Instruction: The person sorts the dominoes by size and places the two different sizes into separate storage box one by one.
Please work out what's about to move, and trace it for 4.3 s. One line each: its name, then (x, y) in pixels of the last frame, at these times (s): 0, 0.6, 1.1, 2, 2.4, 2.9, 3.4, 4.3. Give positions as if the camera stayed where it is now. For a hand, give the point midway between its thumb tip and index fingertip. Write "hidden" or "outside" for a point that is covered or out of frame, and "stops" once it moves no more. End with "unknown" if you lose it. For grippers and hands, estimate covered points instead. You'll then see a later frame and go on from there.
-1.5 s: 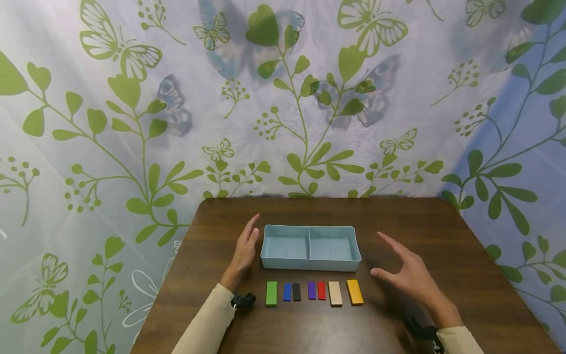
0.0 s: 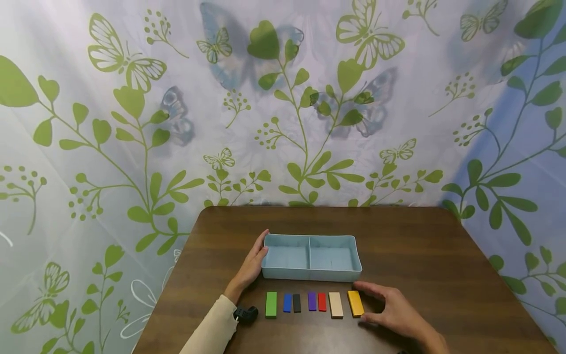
yellow domino: (356, 303) (356, 303) (355, 304) (360, 292) (361, 280) (353, 261) (342, 253) (320, 252)
right hand: (360, 301) (359, 304) (360, 304) (366, 294) (368, 281) (360, 263) (349, 255) (326, 252)

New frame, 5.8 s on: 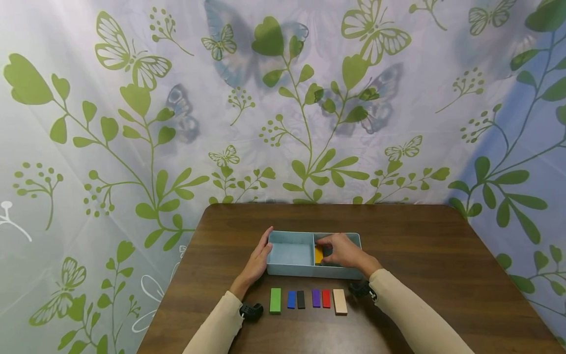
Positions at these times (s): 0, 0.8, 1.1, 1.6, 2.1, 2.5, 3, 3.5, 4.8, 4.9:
right hand: (322, 255) (325, 251) (329, 250) (338, 256) (349, 266) (354, 277) (355, 290) (350, 298) (345, 300) (345, 300)

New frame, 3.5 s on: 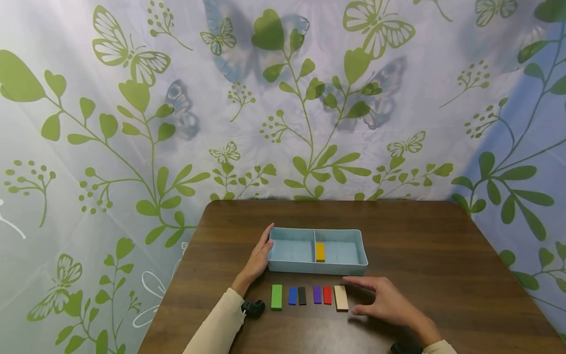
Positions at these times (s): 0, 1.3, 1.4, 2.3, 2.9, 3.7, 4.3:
beige wooden domino: (341, 297) (341, 297) (341, 297) (348, 286) (351, 271) (343, 251) (335, 248)
right hand: (351, 296) (346, 298) (347, 297) (354, 287) (358, 272) (350, 253) (341, 249)

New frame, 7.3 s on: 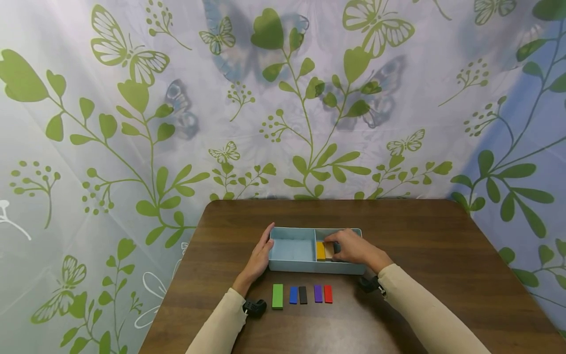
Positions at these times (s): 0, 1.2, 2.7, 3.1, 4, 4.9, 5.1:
right hand: (332, 251) (327, 250) (306, 281) (295, 290) (284, 296) stops

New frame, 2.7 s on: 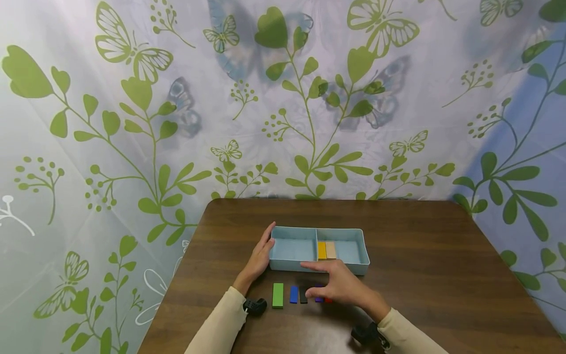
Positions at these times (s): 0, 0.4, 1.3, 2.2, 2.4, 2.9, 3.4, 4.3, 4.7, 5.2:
green domino: (278, 295) (278, 295) (278, 295) (278, 295) (278, 294) (281, 288) (293, 278) (323, 250) (333, 246) (340, 246)
right hand: (307, 280) (296, 289) (284, 295) (282, 294) (282, 293) (286, 286) (298, 278) (330, 252) (339, 248) (346, 247)

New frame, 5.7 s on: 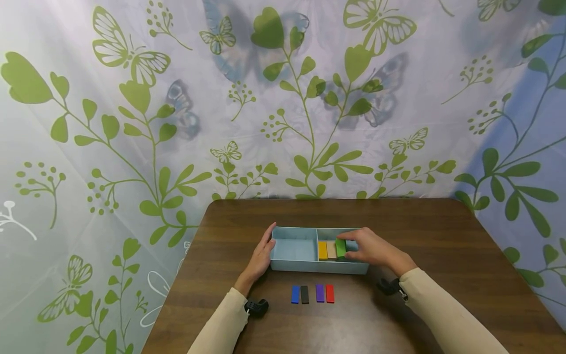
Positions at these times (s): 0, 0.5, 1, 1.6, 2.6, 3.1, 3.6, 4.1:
right hand: (345, 248) (343, 249) (343, 252) (343, 245) (368, 222) (366, 228) stops

